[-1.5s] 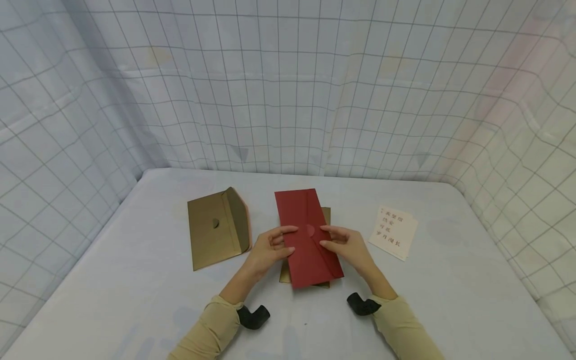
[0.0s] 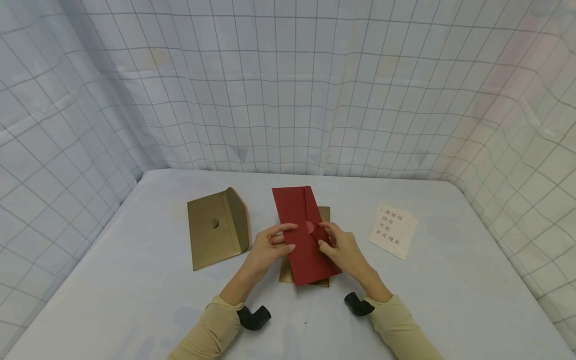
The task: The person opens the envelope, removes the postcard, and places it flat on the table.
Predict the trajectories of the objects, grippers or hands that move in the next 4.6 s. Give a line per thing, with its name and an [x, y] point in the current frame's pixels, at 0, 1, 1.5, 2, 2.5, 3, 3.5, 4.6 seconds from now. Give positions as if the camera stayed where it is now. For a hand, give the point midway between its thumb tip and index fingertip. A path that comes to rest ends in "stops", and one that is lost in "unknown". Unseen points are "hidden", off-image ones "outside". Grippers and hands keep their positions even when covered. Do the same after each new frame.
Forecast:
red envelope: [305, 233] [300, 228] [300, 226] [299, 224] [300, 224] [302, 226] [306, 227] [316, 237]
left hand: [287, 236] [281, 231] [279, 229] [278, 228] [278, 227] [280, 229] [283, 231] [292, 240]
right hand: [310, 233] [318, 217] [326, 212] [328, 210] [328, 213] [325, 218] [322, 222] [317, 224]

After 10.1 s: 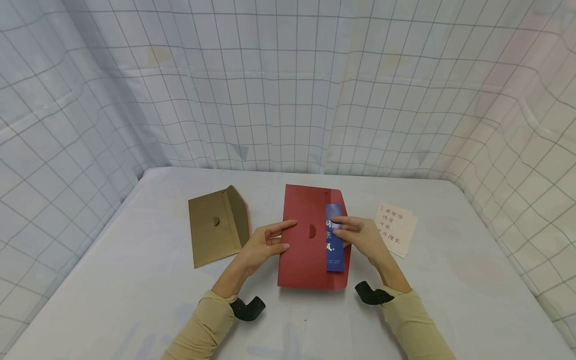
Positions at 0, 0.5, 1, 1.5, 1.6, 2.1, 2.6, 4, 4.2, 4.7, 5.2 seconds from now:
red envelope: [310, 236] [309, 235] [308, 234] [306, 233] [306, 233] [304, 233] [302, 232] [298, 230] [297, 230] [296, 229] [293, 227]
left hand: [284, 234] [283, 233] [282, 231] [280, 229] [280, 229] [278, 229] [277, 228] [272, 226] [272, 226] [270, 225] [267, 223]
right hand: [324, 225] [325, 224] [326, 224] [327, 224] [326, 224] [328, 223] [329, 222] [335, 220] [335, 220] [339, 218] [340, 218]

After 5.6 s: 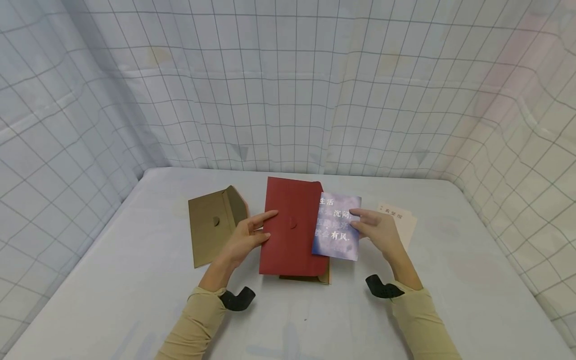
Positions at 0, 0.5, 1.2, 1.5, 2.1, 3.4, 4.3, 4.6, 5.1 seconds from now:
red envelope: [292, 226] [290, 226] [285, 224] [284, 224] [281, 222] [270, 218] [258, 213] [254, 211] [247, 210]
blue postcard with white Chinese text: [337, 226] [340, 225] [344, 223] [345, 223] [348, 221] [363, 218] [375, 214] stops
left hand: [266, 223] [262, 222] [258, 220] [258, 220] [255, 219] [242, 214] [229, 209] [226, 209] [220, 208]
right hand: [342, 217] [344, 216] [348, 214] [349, 213] [354, 213] [368, 211] [379, 209] [382, 210] [384, 210]

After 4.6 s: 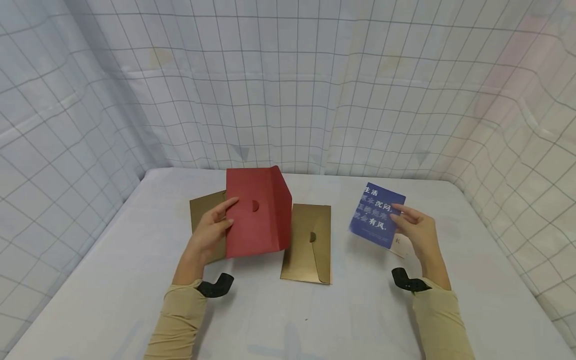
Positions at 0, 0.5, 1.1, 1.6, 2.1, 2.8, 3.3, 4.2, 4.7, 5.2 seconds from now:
red envelope: [255, 211] [248, 210] [242, 209] [236, 209] [232, 210] [225, 213] [222, 213] [216, 216] [217, 220] [219, 223]
blue postcard with white Chinese text: [378, 215] [380, 215] [384, 214] [385, 215] [387, 216] [388, 217] [389, 218] [391, 220] [391, 222] [391, 225]
left hand: [227, 209] [221, 208] [215, 207] [210, 207] [205, 208] [199, 210] [195, 212] [188, 215] [190, 218] [192, 222]
right hand: [383, 211] [385, 210] [387, 210] [389, 211] [390, 211] [391, 212] [393, 214] [396, 216] stops

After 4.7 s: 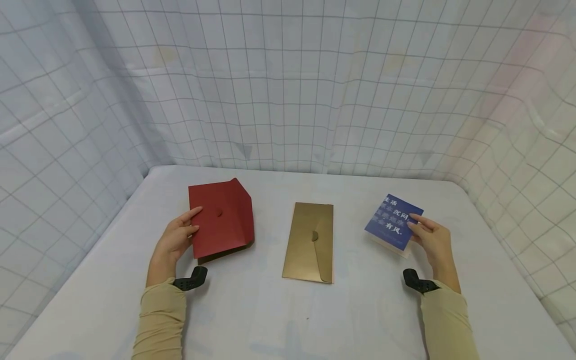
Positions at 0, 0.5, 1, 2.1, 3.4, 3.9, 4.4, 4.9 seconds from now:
left hand: [192, 215] [195, 219] [197, 221] [194, 224] [190, 223] [190, 223] [196, 219] [209, 217]
right hand: [401, 219] [399, 221] [400, 224] [405, 226] [412, 227] [411, 225] [408, 224] [405, 224]

